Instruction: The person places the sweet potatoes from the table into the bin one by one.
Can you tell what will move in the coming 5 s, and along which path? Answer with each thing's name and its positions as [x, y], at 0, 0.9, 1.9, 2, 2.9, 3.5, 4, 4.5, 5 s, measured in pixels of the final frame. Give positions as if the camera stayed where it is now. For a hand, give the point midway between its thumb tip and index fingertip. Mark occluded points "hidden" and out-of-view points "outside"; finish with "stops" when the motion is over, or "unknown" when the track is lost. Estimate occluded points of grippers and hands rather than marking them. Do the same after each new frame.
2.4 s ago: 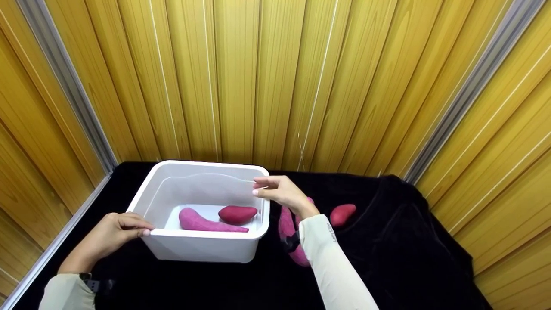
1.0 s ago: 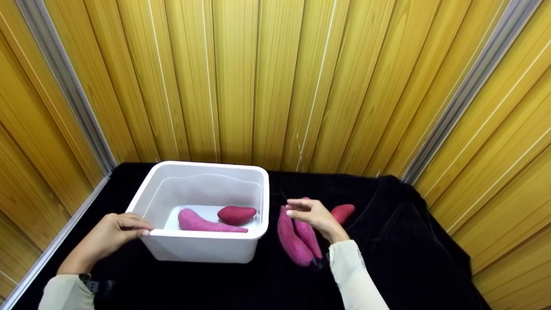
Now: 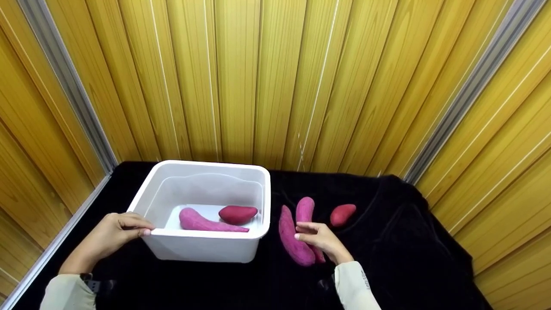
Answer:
right hand: [302, 232] [303, 246] [302, 249] [302, 249] [301, 252] [302, 253] [303, 254] [305, 253] [307, 251]

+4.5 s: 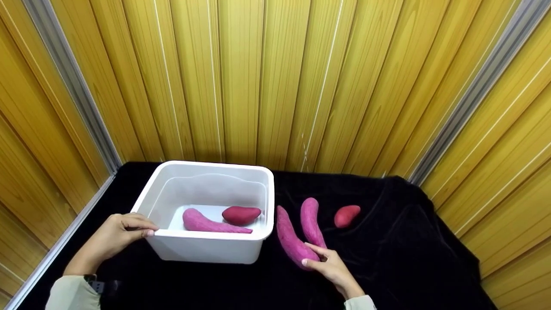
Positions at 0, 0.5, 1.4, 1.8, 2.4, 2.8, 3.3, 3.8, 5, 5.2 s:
long purple sweet potato with pointed tip: [290, 240] [292, 238] [296, 230] [298, 223] [296, 212] [294, 205] [288, 197] [280, 191] [255, 182] [248, 183]
right hand: [308, 255] [311, 252] [316, 243] [318, 238] [318, 226] [317, 220] [310, 212] [303, 205] [278, 194] [273, 194]

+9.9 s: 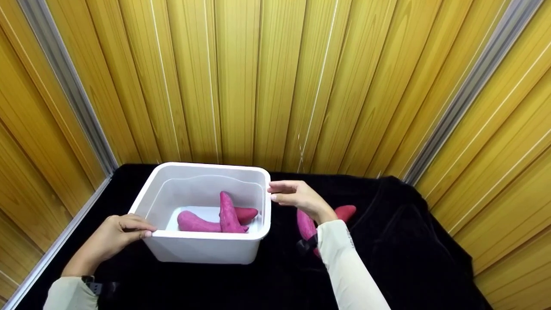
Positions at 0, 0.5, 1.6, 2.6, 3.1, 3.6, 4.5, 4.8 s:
right hand: [275, 194] [293, 198] [319, 218] [320, 238] [319, 241] stops

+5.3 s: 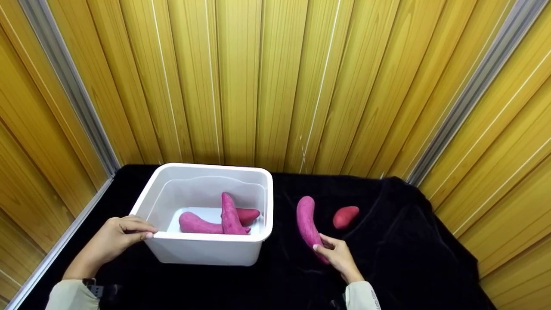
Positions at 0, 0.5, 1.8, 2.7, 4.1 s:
long purple sweet potato with rounded end: [308, 229] [306, 226] [298, 210] [292, 199] [262, 184]
right hand: [321, 243] [318, 239] [313, 223] [308, 213] [279, 197]

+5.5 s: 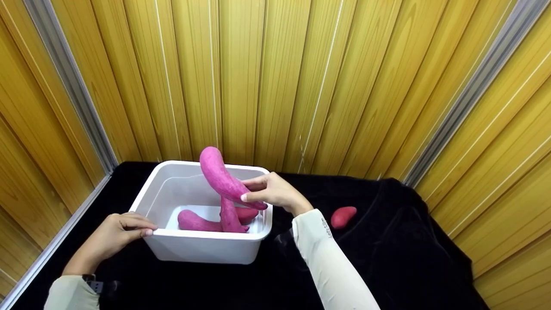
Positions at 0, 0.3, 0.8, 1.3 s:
long purple sweet potato with rounded end: [223, 182] [221, 183] [225, 206] [220, 230]

